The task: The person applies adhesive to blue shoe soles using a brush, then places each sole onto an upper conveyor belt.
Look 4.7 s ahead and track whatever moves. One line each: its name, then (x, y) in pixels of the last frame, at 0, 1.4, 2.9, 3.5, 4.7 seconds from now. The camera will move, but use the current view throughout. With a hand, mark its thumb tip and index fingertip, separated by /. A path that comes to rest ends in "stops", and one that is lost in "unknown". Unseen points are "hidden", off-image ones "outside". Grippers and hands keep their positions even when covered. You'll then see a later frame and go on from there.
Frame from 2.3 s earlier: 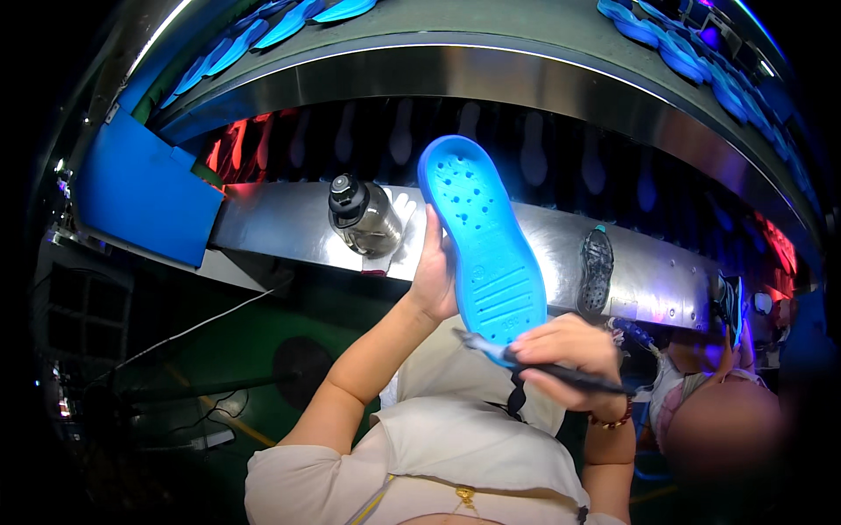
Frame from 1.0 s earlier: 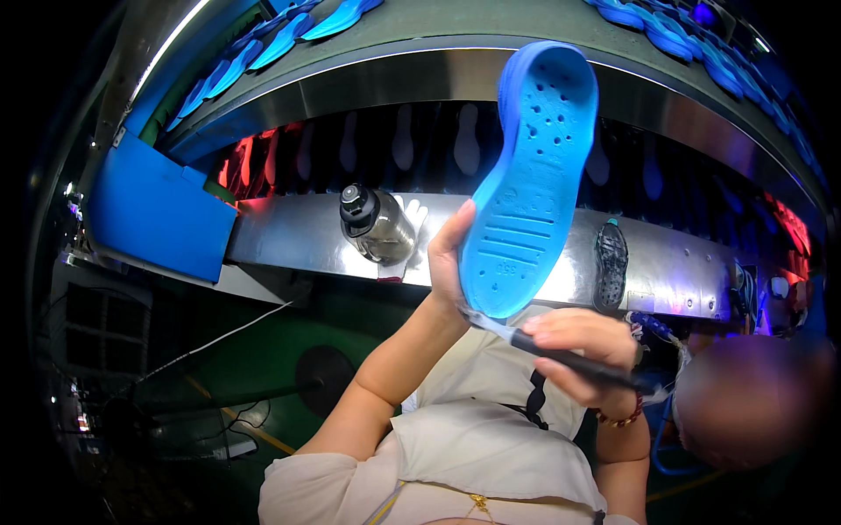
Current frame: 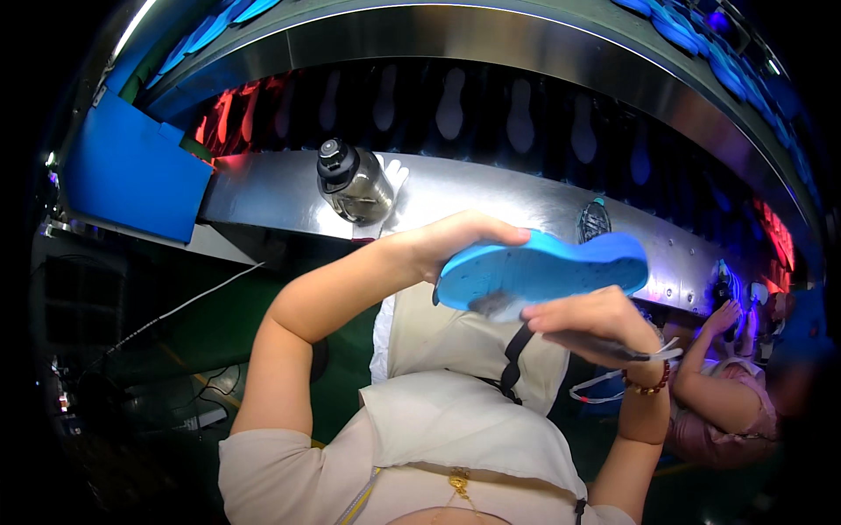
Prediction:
black-handled glue brush: (568, 336) (602, 229) (603, 301) (623, 287) (554, 325)
blue shoe sole: (541, 273) (530, 243) outside stops
blue shoe sole: hidden outside outside (595, 54) (497, 244)
left hand: (523, 235)/(532, 254) (484, 229)/(515, 232) (623, 25)/outside (481, 137)/(519, 123) (445, 207)/(515, 222)
right hand: (552, 338)/(540, 328) (591, 236)/(596, 220) (593, 298)/(593, 286) (629, 293)/(630, 277) (541, 319)/(540, 307)

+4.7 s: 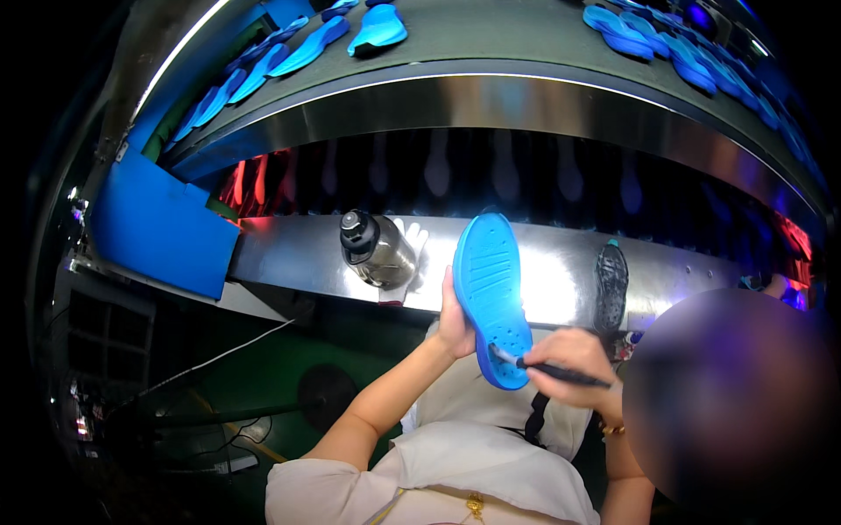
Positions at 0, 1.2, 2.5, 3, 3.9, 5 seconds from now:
black-handled glue brush: (549, 370) (559, 374) (571, 375) (597, 346) (553, 337) (567, 342)
blue shoe sole: (493, 299) (474, 260) (551, 325) (526, 320) (504, 297) (513, 231)
left hand: (444, 268)/(512, 275) (403, 243)/(494, 232) (519, 302)/(543, 312) (490, 284)/(514, 303) (456, 243)/(526, 248) (457, 242)/(520, 231)
right hand: (536, 366)/(534, 355) (550, 375)/(547, 360) (562, 383)/(555, 366) (580, 367)/(572, 352) (541, 341)/(542, 327) (569, 349)/(565, 332)

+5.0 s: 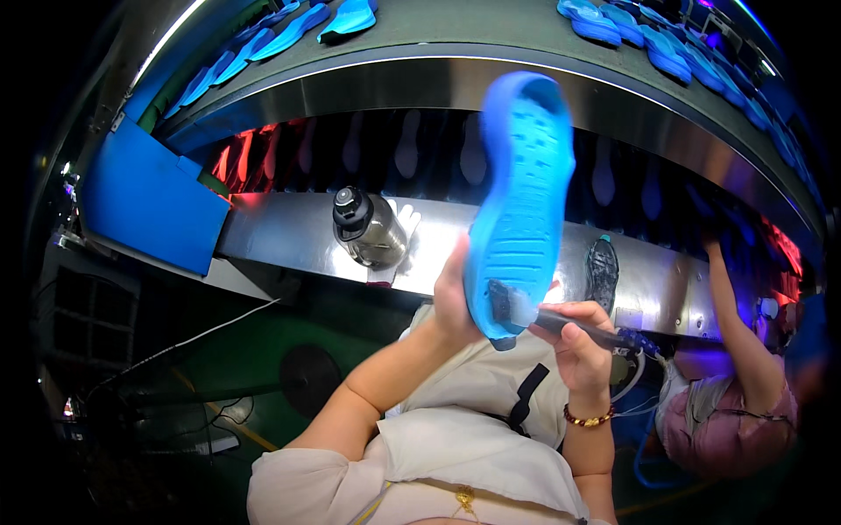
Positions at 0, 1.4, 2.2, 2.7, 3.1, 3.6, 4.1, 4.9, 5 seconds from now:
black-handled glue brush: (562, 325) (572, 361) (596, 342) (568, 273) (581, 266) (547, 312) (628, 296) stops
blue shoe sole: (520, 210) (551, 311) (511, 288) (533, 268) (521, 275) (506, 259) outside stops
blue shoe sole: (590, 22) (590, 22) (590, 22) (590, 22) (590, 22) (590, 22) (590, 22) (590, 22) outside
left hand: (460, 219)/(522, 213) (531, 279)/(540, 299) (489, 268)/(501, 278) (513, 265)/(523, 273) (496, 265)/(509, 269) (474, 249)/(500, 252) (410, 45)/(487, 37) (577, 50)/(564, 15) (572, 36)/outside
right hand: (564, 333)/(560, 315) (554, 377)/(545, 363) (579, 354)/(574, 337) (538, 261)/(533, 279) (575, 243)/(563, 262) (544, 312)/(542, 298) (637, 293)/(632, 292) (633, 293)/(634, 289) (635, 305)/(633, 298)

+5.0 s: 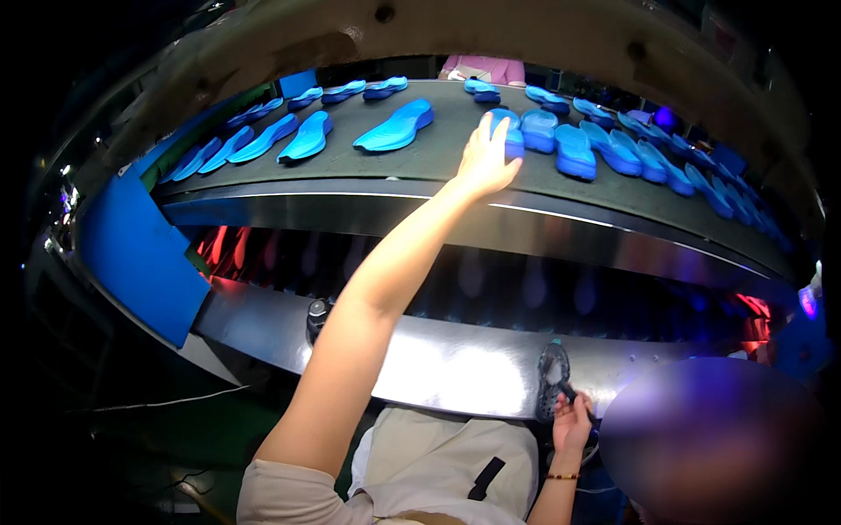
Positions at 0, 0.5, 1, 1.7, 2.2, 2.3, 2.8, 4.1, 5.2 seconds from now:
black-handled glue brush: (573, 398) (569, 417) (569, 400) (501, 383) (533, 380) (513, 404) (529, 395) (528, 409) (546, 445)
blue shoe sole: (505, 133) (498, 163) (443, 341) (478, 393) (477, 401) (478, 399) (475, 381) (486, 322) (494, 408)
left hand: (518, 165)/(505, 125) (506, 181)/(493, 177) (415, 341)/(461, 349) (438, 367)/(490, 374) (436, 365)/(501, 384) (436, 362)/(497, 375) (429, 349)/(492, 357) (436, 344)/(489, 340) (475, 387)/(487, 395)
right hand: (579, 400)/(578, 393) (569, 421)/(574, 411) (575, 402)/(575, 390) (488, 377)/(491, 365) (513, 389)/(511, 374) (500, 411)/(498, 394) (515, 407)/(511, 395) (525, 416)/(520, 403) (538, 453)/(531, 442)

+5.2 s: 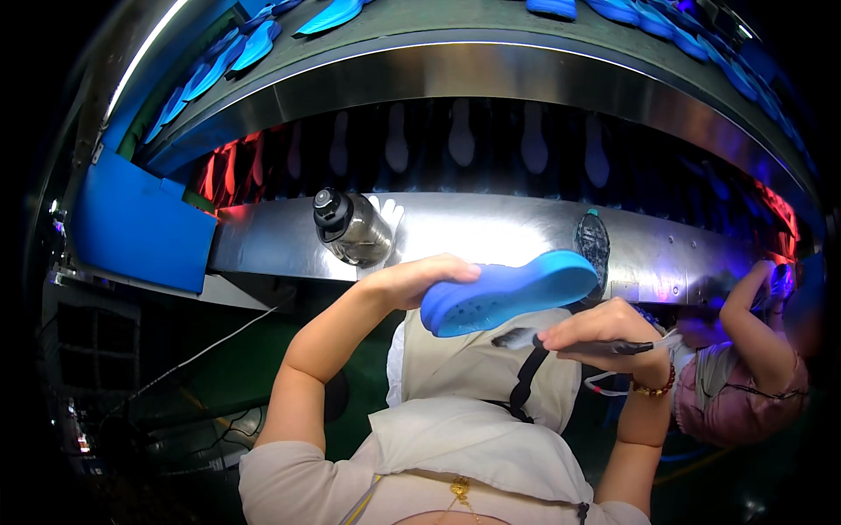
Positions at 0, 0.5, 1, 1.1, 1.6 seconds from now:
black-handled glue brush: (573, 344) (579, 302) (558, 293) (528, 319) (536, 352)
blue shoe sole: (507, 293) (502, 264) (492, 278) (479, 261) (456, 240)
left hand: (478, 267)/(501, 276) (426, 233)/(462, 243) (438, 217)/(510, 226) (423, 211)/(496, 212) (386, 198)/(471, 184)
right hand: (563, 353)/(555, 340) (575, 322)/(573, 303) (536, 299)/(537, 283) (521, 318)/(521, 304) (528, 348)/(526, 333)

